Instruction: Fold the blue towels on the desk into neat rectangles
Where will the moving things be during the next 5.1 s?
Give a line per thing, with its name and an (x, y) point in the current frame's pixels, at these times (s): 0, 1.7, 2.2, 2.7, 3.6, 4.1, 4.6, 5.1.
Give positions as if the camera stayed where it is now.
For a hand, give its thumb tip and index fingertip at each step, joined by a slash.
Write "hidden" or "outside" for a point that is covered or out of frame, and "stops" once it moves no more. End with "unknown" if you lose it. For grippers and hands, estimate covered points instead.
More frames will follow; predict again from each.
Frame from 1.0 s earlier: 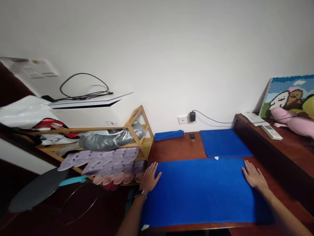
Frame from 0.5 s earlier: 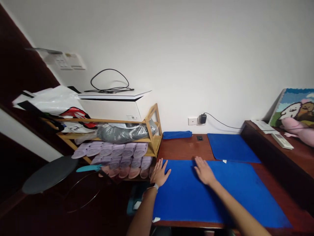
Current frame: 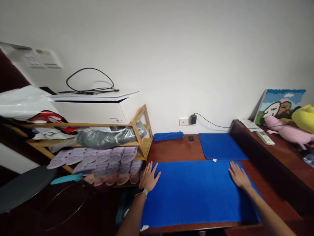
blue towel: (199, 190) (199, 190) (202, 189) (190, 203) (173, 197) (167, 200) (189, 206) (209, 232)
left hand: (159, 172)/(157, 163) (280, 229)/(274, 204) unknown
right hand: (228, 170)/(229, 163) (239, 167)/(236, 161) (241, 159)/(238, 160) (201, 148)/(198, 149) (152, 169)/(150, 167) (170, 157)/(169, 155) (258, 181)/(238, 161) (297, 212)/(265, 184)

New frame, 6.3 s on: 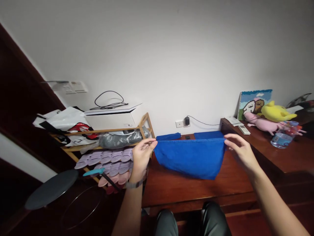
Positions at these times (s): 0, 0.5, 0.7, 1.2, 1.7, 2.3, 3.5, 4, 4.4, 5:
blue towel: (191, 157) (197, 160) (197, 160) (190, 188) (186, 176) (179, 174) (184, 174) stops
left hand: (156, 141)/(154, 139) (165, 137)/(161, 136) (164, 135)/(160, 134) (160, 143)/(159, 142) (167, 156)/(167, 157) (159, 162)/(161, 162) (181, 164)/(181, 157) (185, 164)/(185, 157) (192, 162)/(191, 156) (171, 162)/(169, 156)
right hand: (224, 140)/(222, 137) (224, 136)/(220, 134) (226, 135)/(221, 134) (218, 142)/(215, 141) (195, 151)/(191, 150) (194, 177)/(193, 171) (200, 162)/(199, 153) (197, 160)/(197, 154) stops

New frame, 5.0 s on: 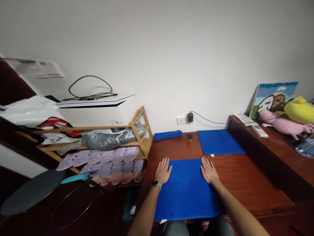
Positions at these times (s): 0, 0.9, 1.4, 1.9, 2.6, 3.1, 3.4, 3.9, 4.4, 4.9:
left hand: (170, 166)/(168, 159) (168, 168)/(165, 160) (181, 173)/(180, 163) (198, 183)/(195, 172) (177, 189)/(176, 176) (206, 190)/(204, 178) (165, 198)/(163, 185) (173, 190)/(172, 177) (195, 176)/(193, 166) (170, 168)/(167, 160)
right hand: (201, 166)/(202, 158) (202, 166)/(201, 158) (205, 171)/(205, 163) (205, 181)/(205, 171) (207, 193)/(207, 181) (208, 194)/(206, 181) (208, 194)/(208, 181) (206, 182)/(206, 172) (200, 164)/(200, 157) (200, 164)/(201, 157)

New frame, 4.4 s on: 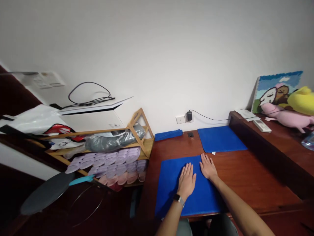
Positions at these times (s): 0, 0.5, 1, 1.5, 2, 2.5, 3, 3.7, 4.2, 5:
left hand: (196, 175)/(194, 165) (171, 167)/(169, 160) (166, 168)/(164, 160) (195, 170)/(192, 161) (166, 177)/(162, 168) (165, 177)/(161, 168) (214, 189)/(209, 175) (170, 192)/(166, 180) (218, 206)/(214, 187) (162, 220)/(164, 208)
right hand: (201, 163)/(202, 155) (201, 163)/(202, 156) (202, 167)/(203, 159) (203, 171)/(203, 162) (203, 170)/(204, 162) (208, 185)/(207, 174) (210, 188)/(207, 176) (209, 192)/(209, 179) (212, 201)/(207, 186) (214, 212)/(209, 198)

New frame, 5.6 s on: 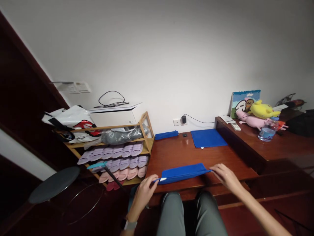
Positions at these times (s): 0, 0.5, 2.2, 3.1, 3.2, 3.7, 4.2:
blue towel: (184, 173) (212, 187) (207, 137) stops
blue towel: (166, 135) (166, 135) (166, 135) (163, 137) (162, 136) (186, 173) (184, 180)
left hand: (156, 181)/(158, 178) (172, 169)/(173, 168) (168, 158)/(169, 155) (158, 161)/(160, 157) (157, 160)/(159, 157) (174, 145)/(174, 146) (185, 150)/(181, 149)
right hand: (214, 173)/(209, 170) (252, 163)/(247, 161) (226, 146)/(224, 144) (172, 136)/(172, 136) (170, 134)/(170, 134) (175, 146)/(176, 145) (186, 153)/(182, 153)

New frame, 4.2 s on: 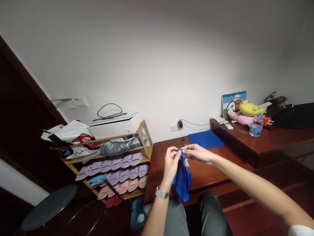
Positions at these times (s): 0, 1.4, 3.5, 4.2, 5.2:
blue towel: (183, 177) (185, 159) (190, 175) (190, 177) (190, 177)
left hand: (181, 149)/(177, 150) (138, 150)/(137, 149) (155, 167)/(155, 164) (158, 168)/(158, 163) (159, 168)/(158, 162)
right hand: (181, 151)/(179, 153) (231, 131)/(233, 130) (216, 149)/(216, 148) (214, 155)/(213, 152) (207, 156)/(207, 152)

